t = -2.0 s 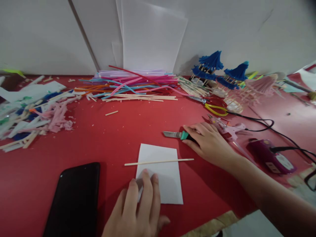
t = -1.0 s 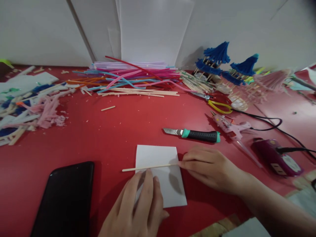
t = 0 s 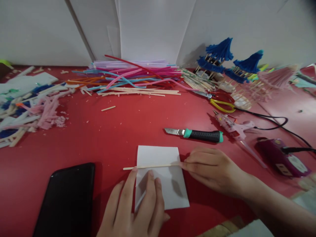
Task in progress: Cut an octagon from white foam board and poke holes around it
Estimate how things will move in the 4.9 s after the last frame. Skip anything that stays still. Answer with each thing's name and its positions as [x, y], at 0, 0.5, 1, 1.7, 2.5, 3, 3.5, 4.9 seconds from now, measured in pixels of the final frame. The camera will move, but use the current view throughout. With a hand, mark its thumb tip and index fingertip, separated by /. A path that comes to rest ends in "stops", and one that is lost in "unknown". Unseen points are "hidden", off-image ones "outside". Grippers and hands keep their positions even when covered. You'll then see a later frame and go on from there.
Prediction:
black and teal utility knife: [194, 134] [194, 134] [194, 134] [194, 134] [194, 134] [190, 134] [179, 158] [179, 162]
left hand: [162, 206]/[159, 184] [159, 204]/[159, 183] [158, 203]/[159, 182] [161, 207]/[159, 183] [156, 202]/[164, 181] [157, 203]/[163, 181] [165, 209]/[164, 183] [166, 211]/[164, 181]
right hand: [188, 169]/[183, 175] [188, 170]/[181, 172] [188, 169]/[180, 171] [187, 167]/[180, 169] [187, 168]/[180, 172] [194, 140]/[186, 132] [193, 165]/[163, 162] [192, 169]/[165, 166]

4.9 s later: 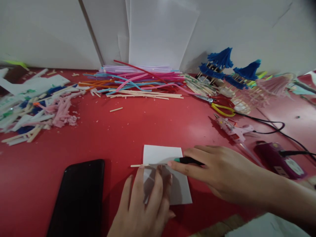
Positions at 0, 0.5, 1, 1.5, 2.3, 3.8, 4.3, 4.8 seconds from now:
white foam board square: [165, 173] [165, 173] [165, 173] [165, 173] [165, 172] [158, 157] [164, 174] [164, 175]
thin wooden stick: [167, 165] [167, 164] [167, 164] [166, 164] [164, 159] [167, 143] [166, 166] [167, 171]
black and teal utility knife: [183, 160] [193, 160] [202, 160] [211, 160] [198, 134] [202, 136] stops
left hand: [171, 207]/[168, 178] [169, 206]/[169, 179] [162, 201]/[169, 178] [159, 205]/[170, 179] [158, 195]/[168, 174] [151, 186]/[145, 160] [163, 199]/[169, 176] [170, 204]/[167, 184]
right hand: [195, 167]/[170, 164] [209, 166]/[180, 163] unknown

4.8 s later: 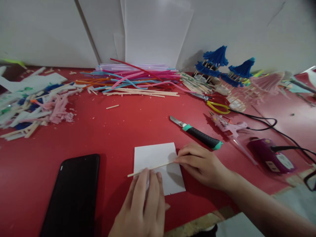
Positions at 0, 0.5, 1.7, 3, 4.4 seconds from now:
black and teal utility knife: [196, 132] [196, 132] [196, 132] [196, 132] [173, 156]
right hand: [184, 161]/[174, 164] [184, 159]/[175, 161] [185, 157]/[179, 161] [185, 157]/[179, 161] [188, 163]/[160, 162]

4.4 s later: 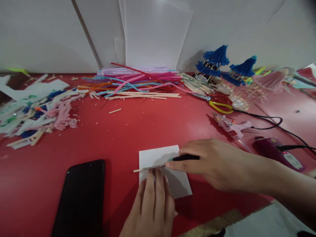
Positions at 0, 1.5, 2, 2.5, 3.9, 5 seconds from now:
white foam board square: [162, 172] [163, 172] [163, 172] [162, 173] [163, 173] [147, 135]
thin wooden stick: [166, 165] [167, 164] [167, 164] [167, 163] [174, 178] [174, 115]
black and teal utility knife: [178, 159] [203, 152] [192, 153] [179, 154] [185, 124] [197, 133]
left hand: [174, 204]/[166, 180] [175, 204]/[166, 180] [175, 204]/[167, 180] [174, 204]/[167, 179] [168, 205]/[174, 185] [147, 161]/[124, 132]
right hand: [194, 166]/[166, 165] [222, 152]/[191, 162] unknown

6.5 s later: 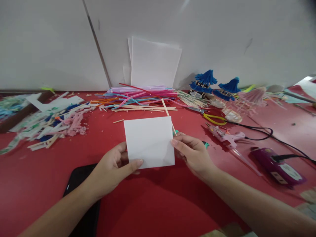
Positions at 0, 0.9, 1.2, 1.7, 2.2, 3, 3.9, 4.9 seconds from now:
white foam board square: [149, 142] [143, 136] [143, 135] [143, 136] [143, 138] [142, 140] [143, 143] [150, 179]
thin wooden stick: [171, 123] [166, 127] [167, 129] [167, 129] [165, 129] [165, 133] [174, 132] [166, 143]
left hand: [145, 158]/[141, 144] [141, 152]/[137, 140] [141, 153]/[137, 140] [140, 152]/[137, 140] [132, 142]/[128, 136] [130, 140]/[124, 136] [130, 141]/[125, 137] [147, 174]/[152, 156]
right hand: [171, 140]/[170, 146] [168, 145]/[166, 148] [167, 146]/[166, 148] [167, 146]/[166, 149] [166, 147]/[166, 150] [165, 148]/[165, 152] [173, 143]/[168, 139] [174, 151]/[170, 146]

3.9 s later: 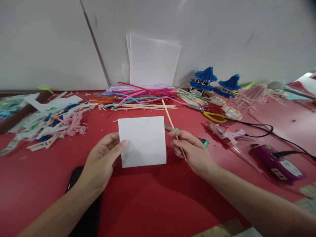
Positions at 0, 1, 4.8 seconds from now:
white foam board square: [143, 142] [151, 177] hidden
thin wooden stick: [174, 130] [166, 141] [156, 161]
left hand: [130, 140]/[125, 136] [148, 173]/[152, 155] unknown
right hand: [173, 141]/[168, 138] [174, 150]/[170, 144] [177, 162]/[169, 168]

